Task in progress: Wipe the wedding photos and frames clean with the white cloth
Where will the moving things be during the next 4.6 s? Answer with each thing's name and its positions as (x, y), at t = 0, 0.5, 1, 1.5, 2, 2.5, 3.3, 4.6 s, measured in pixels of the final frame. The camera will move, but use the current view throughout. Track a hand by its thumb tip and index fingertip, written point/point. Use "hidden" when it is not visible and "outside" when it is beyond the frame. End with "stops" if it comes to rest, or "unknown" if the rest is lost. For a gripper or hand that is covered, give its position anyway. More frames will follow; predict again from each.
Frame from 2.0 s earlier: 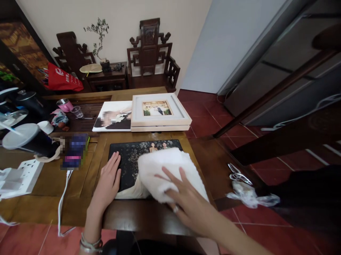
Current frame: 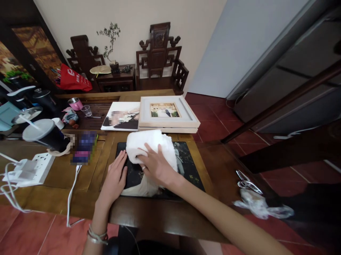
white cloth: (151, 148) (160, 183) (137, 143) (182, 151) (178, 159) (185, 189) (178, 169) (175, 180)
right hand: (143, 166)/(134, 160) (166, 213)/(154, 210) (129, 155)/(123, 153) (182, 168)/(175, 167) (180, 180)/(170, 181) (192, 221)/(182, 223) (182, 195)/(169, 193) (183, 212)/(166, 209)

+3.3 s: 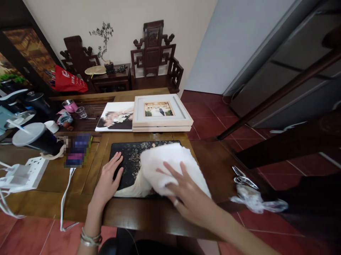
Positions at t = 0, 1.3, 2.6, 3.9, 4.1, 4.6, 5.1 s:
white cloth: (171, 169) (168, 179) (146, 152) (158, 157) (137, 145) (162, 142) (174, 194)
right hand: (174, 195)/(162, 193) (176, 212)/(159, 209) (137, 174)/(130, 168) (158, 177)/(148, 174) (129, 158)/(123, 157) (161, 154)/(155, 154) (187, 231)/(178, 236)

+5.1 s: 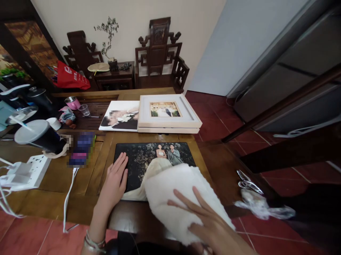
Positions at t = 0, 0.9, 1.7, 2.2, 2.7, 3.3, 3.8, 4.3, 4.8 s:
white cloth: (183, 199) (183, 187) (185, 195) (163, 160) (181, 160) (159, 184) (135, 146) (182, 150) (180, 162)
right hand: (199, 240)/(189, 245) (197, 222)/(185, 223) (200, 235)/(187, 237) (162, 184)/(149, 179) (181, 179)/(172, 177) (168, 215)/(152, 213) (123, 157)/(119, 157) (180, 168)/(176, 170) (188, 183)/(188, 189)

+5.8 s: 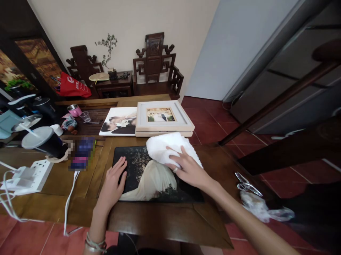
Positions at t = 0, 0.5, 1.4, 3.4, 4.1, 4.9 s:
white cloth: (172, 148) (182, 196) (174, 194) (270, 180) (208, 170) (183, 174)
right hand: (169, 164)/(166, 167) (197, 234)/(188, 239) (184, 226)/(174, 228) (244, 189)/(257, 200) (215, 193)/(218, 206) (186, 196)/(170, 196)

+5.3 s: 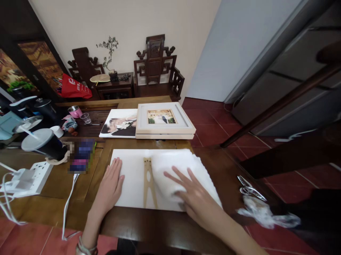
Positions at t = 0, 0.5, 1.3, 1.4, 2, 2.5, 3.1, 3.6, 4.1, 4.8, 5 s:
white cloth: (183, 176) (190, 204) (141, 148) (155, 149) (188, 192) (182, 174) (172, 151) (200, 219) (162, 164) (157, 158) (158, 184)
right hand: (190, 199)/(171, 197) (196, 231)/(185, 239) (136, 160)/(128, 157) (155, 162)/(144, 157) (200, 224)/(185, 228) (183, 199)/(169, 199) (175, 168)/(158, 164) outside (156, 180)/(142, 171) (149, 177)/(140, 172) (138, 194)/(139, 194)

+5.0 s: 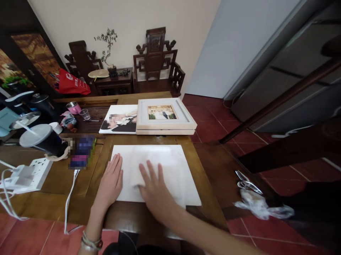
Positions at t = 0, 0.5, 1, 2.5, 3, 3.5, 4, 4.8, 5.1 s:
white cloth: (159, 178) (150, 160) (155, 204) (149, 143) (190, 197) (175, 148) (190, 192) (195, 208) (176, 151)
right hand: (139, 189)/(140, 189) (140, 179)/(134, 174) (136, 236)/(140, 234) (148, 157)/(137, 154) (201, 228)/(195, 240) (176, 166)/(163, 162) (206, 226)/(184, 224) (213, 246)/(192, 250) (183, 172)/(166, 170)

